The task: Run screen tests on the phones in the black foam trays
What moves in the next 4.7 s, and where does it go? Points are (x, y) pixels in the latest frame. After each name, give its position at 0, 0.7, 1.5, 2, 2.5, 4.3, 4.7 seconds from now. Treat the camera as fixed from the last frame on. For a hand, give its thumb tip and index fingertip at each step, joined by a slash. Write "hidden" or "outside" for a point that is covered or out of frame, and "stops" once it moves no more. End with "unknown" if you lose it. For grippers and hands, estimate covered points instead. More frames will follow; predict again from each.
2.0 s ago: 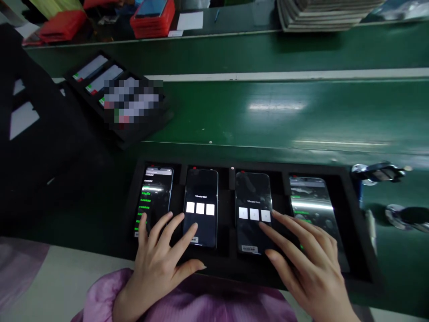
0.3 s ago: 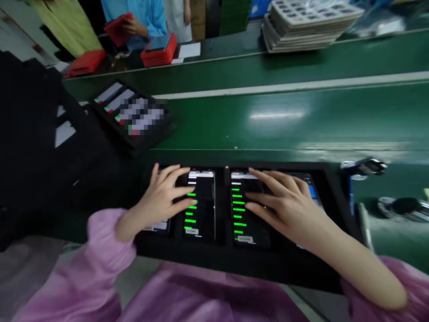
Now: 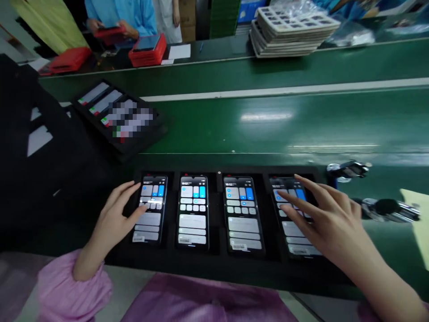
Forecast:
black foam tray of four phones: (225, 216) (225, 216) (225, 216) (226, 220) (285, 122) (312, 121) (312, 121)
clear plastic screen film: hidden hidden hidden hidden (292, 211) (289, 245) (299, 231)
left hand: (142, 200)/(140, 184) (147, 203)/(148, 188) (187, 205)/(186, 190) (142, 203)/(144, 186) (189, 129)/(188, 133) (272, 217)/(291, 234) (251, 189)/(259, 187)

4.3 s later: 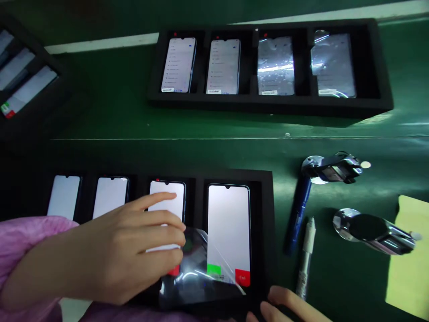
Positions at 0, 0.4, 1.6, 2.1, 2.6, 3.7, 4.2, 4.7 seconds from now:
clear plastic screen film: (200, 267) (233, 236) (239, 209) (230, 225) stops
clear plastic screen film: (166, 215) (166, 215) (166, 215) (130, 276) (180, 225) (180, 199) (185, 216) (185, 216)
clear plastic screen film: (109, 201) (109, 201) (109, 201) (109, 201) (109, 201) (109, 201) (66, 256) (119, 218)
left hand: (164, 245)/(183, 269) (161, 196)/(177, 191) (137, 275)/(141, 288) (75, 286)/(90, 294) (96, 188)/(106, 184) (76, 267)/(71, 284) (19, 250)/(28, 262) (62, 181)/(66, 171)

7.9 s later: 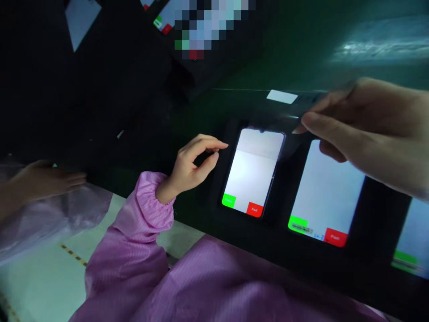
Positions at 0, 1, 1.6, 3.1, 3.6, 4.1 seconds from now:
clear plastic screen film: (275, 130) (250, 173) stops
left hand: (218, 152)/(228, 148) (215, 217)/(227, 198) (263, 207)/(272, 186) (293, 232)/(303, 203) (220, 220)/(218, 200) (271, 241)/(281, 220)
right hand: (294, 117)/(303, 120) (420, 291)/(397, 267) outside unknown

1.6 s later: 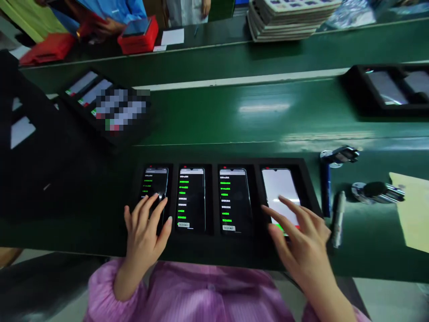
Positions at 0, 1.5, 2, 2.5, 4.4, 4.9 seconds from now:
left hand: (165, 216)/(166, 201) (187, 229)/(188, 207) (136, 236)/(135, 220) (175, 242)/(178, 223) (143, 220)/(139, 205) (141, 228)/(137, 211)

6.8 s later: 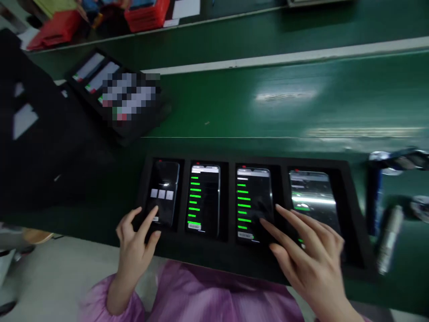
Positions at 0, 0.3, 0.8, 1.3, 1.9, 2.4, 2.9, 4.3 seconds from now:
left hand: (156, 227)/(157, 209) (161, 222)/(163, 204) (203, 230)/(195, 202) (208, 242)/(201, 214) (208, 238)/(203, 214) (207, 236)/(202, 214) (208, 237)/(203, 214) (191, 183)/(194, 174)
right hand: (272, 239)/(261, 218) (266, 242)/(256, 223) (265, 240)/(257, 225) (265, 239)/(259, 226) (260, 235)/(254, 221) (303, 233)/(294, 215) (302, 234)/(296, 218) (267, 190)/(265, 176)

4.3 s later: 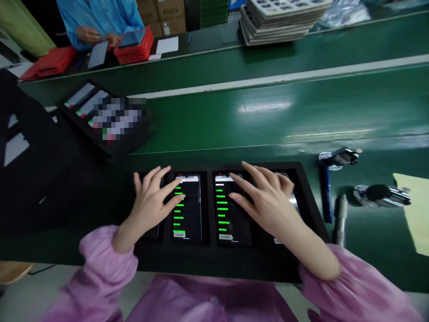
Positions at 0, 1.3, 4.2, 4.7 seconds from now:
black foam tray of four phones: (102, 111) (102, 111) hidden (206, 213)
left hand: (174, 195)/(177, 186) (143, 203)/(143, 189) unknown
right hand: (237, 194)/(236, 182) (227, 203)/(225, 191) (399, 219)/(398, 200) (306, 211)/(310, 187)

